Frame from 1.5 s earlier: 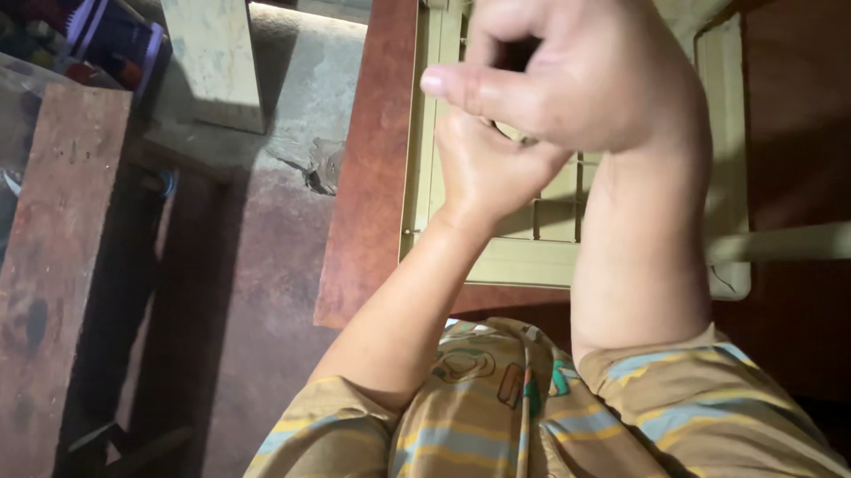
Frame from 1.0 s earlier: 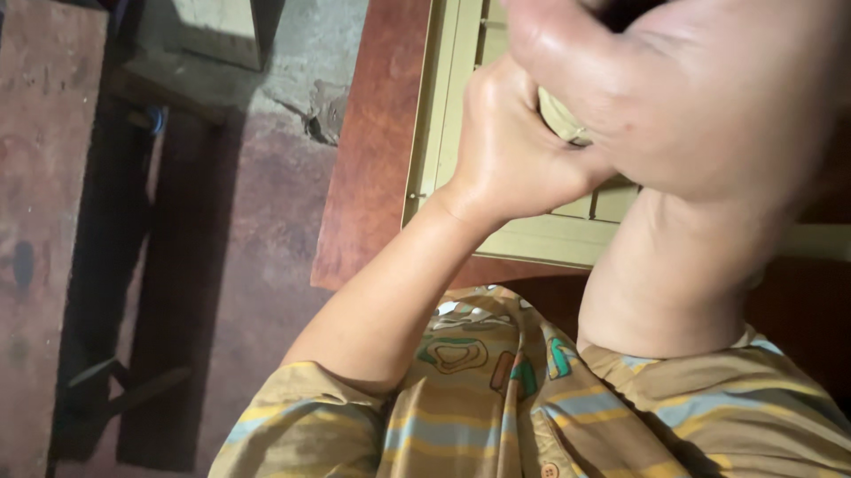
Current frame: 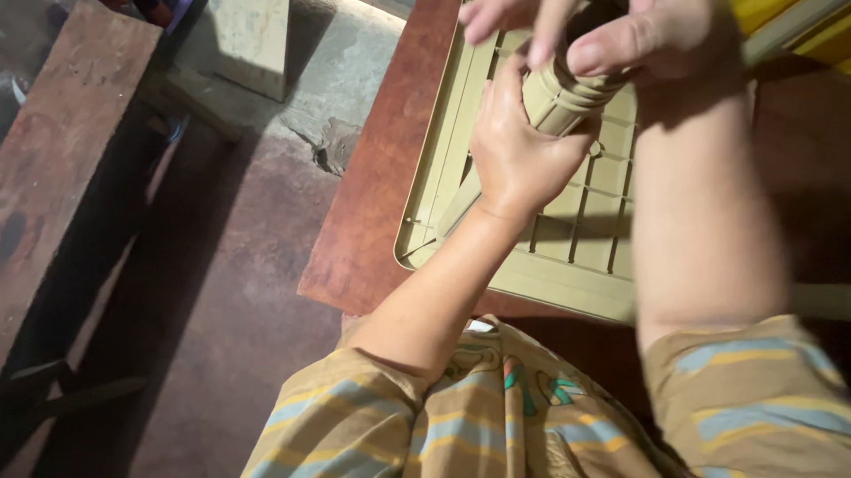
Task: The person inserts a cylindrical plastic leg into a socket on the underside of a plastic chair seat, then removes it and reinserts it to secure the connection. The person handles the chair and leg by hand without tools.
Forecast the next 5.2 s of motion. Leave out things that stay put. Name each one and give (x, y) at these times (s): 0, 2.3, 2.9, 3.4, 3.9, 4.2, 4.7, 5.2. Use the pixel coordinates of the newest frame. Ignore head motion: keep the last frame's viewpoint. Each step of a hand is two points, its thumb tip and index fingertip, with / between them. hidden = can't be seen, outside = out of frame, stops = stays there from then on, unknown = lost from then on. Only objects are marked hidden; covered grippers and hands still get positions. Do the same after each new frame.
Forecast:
beige cylindrical plastic leg: (548, 104) (589, 96) (621, 107) (619, 127) (615, 112) (610, 102) (626, 117) (655, 108)
left hand: (595, 105)/(529, 39) (655, 150)/(562, 2) (645, 99)/(610, 58) (650, 127)/(616, 77) (655, 141)/(628, 82) (650, 123)/(623, 47) (649, 151)/(642, 66) (689, 150)/(647, 65)
right hand: (583, 56)/(554, 62) outside (739, 15)/(635, 66) (718, 28)/(631, 71) outside/(658, 54) outside/(627, 36) outside/(754, 9) (796, 38)/(676, 17)

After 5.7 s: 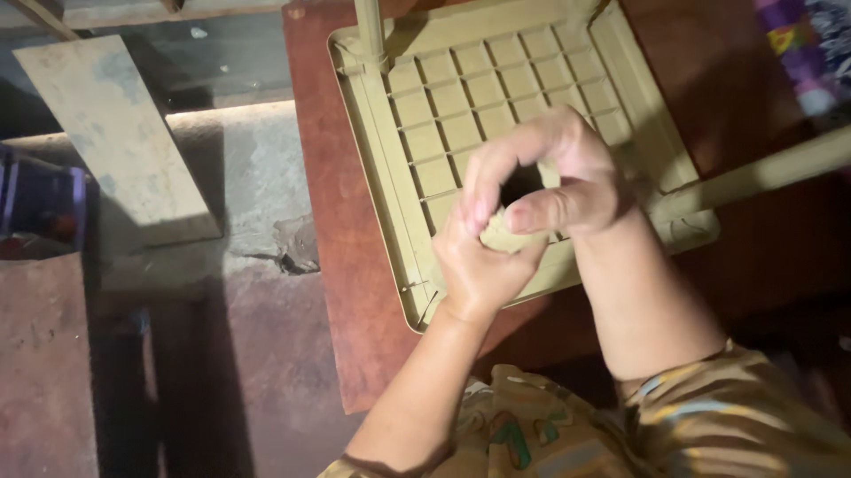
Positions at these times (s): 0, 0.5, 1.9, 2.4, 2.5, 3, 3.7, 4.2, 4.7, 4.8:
beige cylindrical plastic leg: (503, 230) (515, 215) (505, 192) (520, 203) (523, 203) (517, 199) (407, 195) (310, 210) (299, 216) (295, 213)
beige plastic chair seat with legs: (512, 126) (512, 126) (512, 126) (512, 126) (512, 126) (512, 126) (512, 126) (512, 126) (529, 102) (527, 100)
left hand: (544, 215)/(506, 180) (556, 215)/(527, 167) (550, 210)/(506, 147) (552, 203)/(496, 142) (553, 200)/(499, 134) (553, 208)/(507, 125) (440, 209)/(414, 165) (296, 199)/(207, 208) (292, 202)/(239, 200) (297, 201)/(239, 197)
right hand: (521, 221)/(496, 213) (555, 209)/(488, 215) (607, 130)/(548, 87) (527, 198)/(495, 130) (526, 194)/(494, 141) (524, 160)/(501, 144) (522, 145)/(563, 46) outside (834, 80)/outside (835, 93)/outside

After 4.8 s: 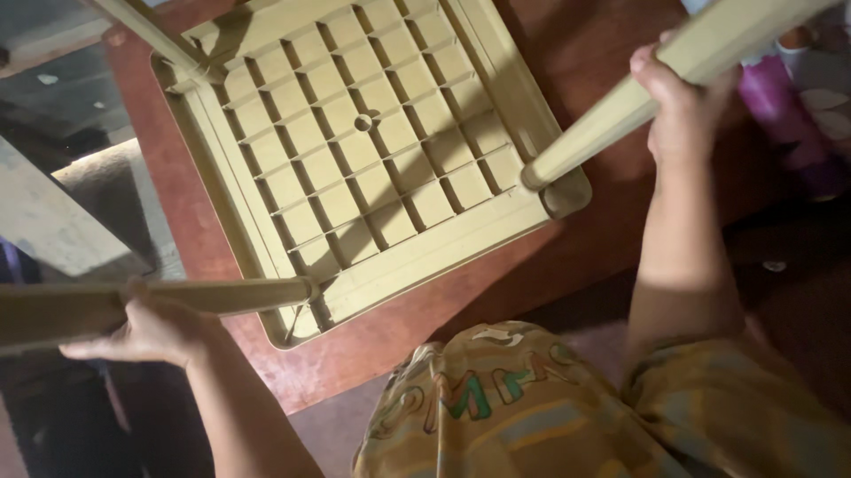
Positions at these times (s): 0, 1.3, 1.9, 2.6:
beige cylindrical plastic leg: (140, 305) (79, 288) (93, 256) (153, 258)
beige plastic chair seat with legs: (363, 123) (350, 164) (356, 144) (373, 135)
left hand: (143, 289)/(68, 308) (123, 263)/(76, 276) (82, 230)/outside (516, 234)/(465, 167)
right hand: (648, 65)/(676, 40) (669, 182)/(661, 177) (651, 150)/(677, 131) (610, 175)/(643, 114)

